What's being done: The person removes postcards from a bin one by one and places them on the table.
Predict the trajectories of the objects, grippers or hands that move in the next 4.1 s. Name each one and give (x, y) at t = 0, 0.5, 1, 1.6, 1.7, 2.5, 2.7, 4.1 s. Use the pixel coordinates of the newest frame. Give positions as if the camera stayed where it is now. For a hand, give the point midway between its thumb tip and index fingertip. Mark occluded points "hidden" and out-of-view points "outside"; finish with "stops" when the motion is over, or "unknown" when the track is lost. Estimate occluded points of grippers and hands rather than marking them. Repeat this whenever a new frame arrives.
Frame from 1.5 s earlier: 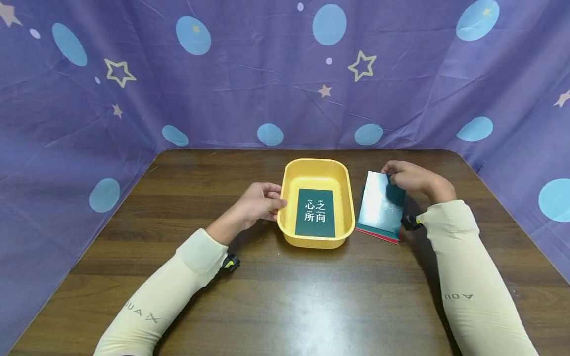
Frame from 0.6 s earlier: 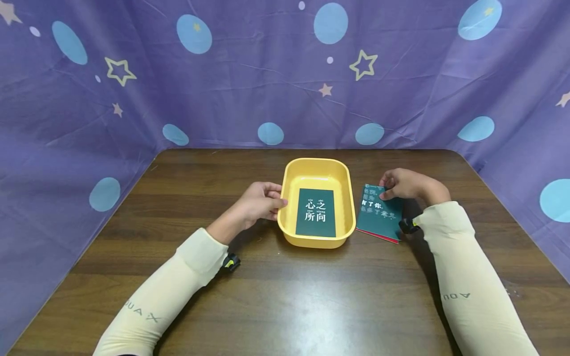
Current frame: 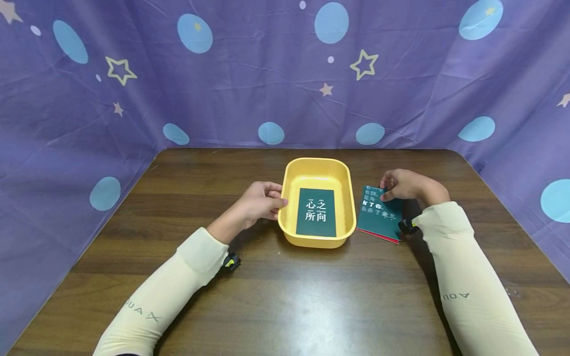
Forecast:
right hand: (375, 195) (374, 192) (359, 167) (330, 165) (325, 167) (310, 185) (308, 191) (308, 201)

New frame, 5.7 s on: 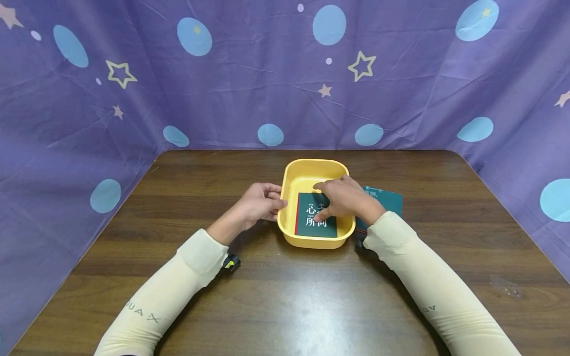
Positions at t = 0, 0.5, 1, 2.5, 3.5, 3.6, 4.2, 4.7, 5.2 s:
teal postcard with four large white characters: (317, 215) (317, 212) (318, 208) (332, 177) (381, 167) (384, 170) (387, 190) (383, 199) (383, 204)
right hand: (307, 204) (307, 202) (309, 193) (341, 148) (392, 137) (394, 141) (389, 164) (383, 173) (373, 185)

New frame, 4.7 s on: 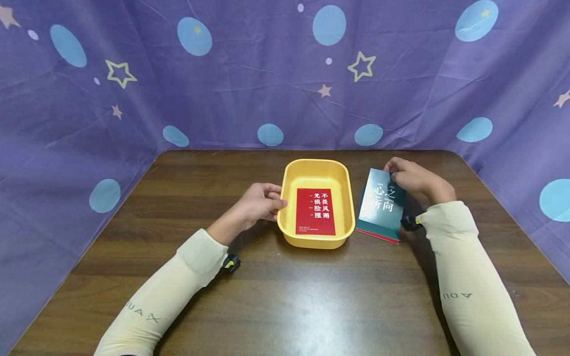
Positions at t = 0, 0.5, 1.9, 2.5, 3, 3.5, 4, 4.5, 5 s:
teal postcard with four large white characters: (383, 199) (382, 204) (380, 209) (380, 210) (383, 203) stops
right hand: (383, 173) (373, 185) (370, 197) (369, 196) (361, 175) (335, 163) (315, 176) (309, 195) (309, 205)

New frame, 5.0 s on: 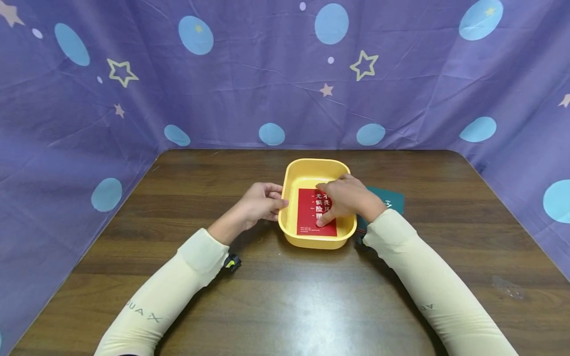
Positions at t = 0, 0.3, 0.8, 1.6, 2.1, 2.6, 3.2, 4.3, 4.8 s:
red postcard with white characters: (317, 212) (317, 212) (316, 209) (320, 185) (333, 164) (356, 155) (384, 161) (385, 191) (382, 200)
right hand: (310, 205) (311, 205) (310, 197) (322, 161) (344, 140) (370, 129) (397, 133) (388, 167) (381, 178)

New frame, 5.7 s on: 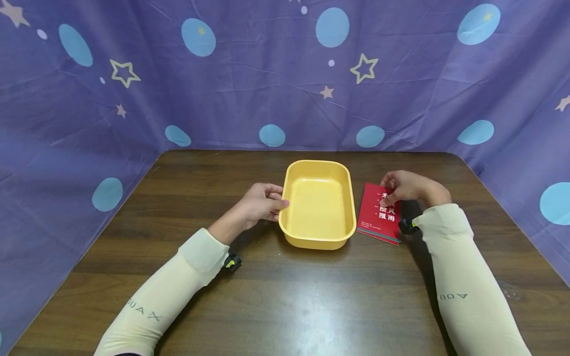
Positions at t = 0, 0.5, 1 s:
right hand: (376, 197) (376, 199) (370, 184)

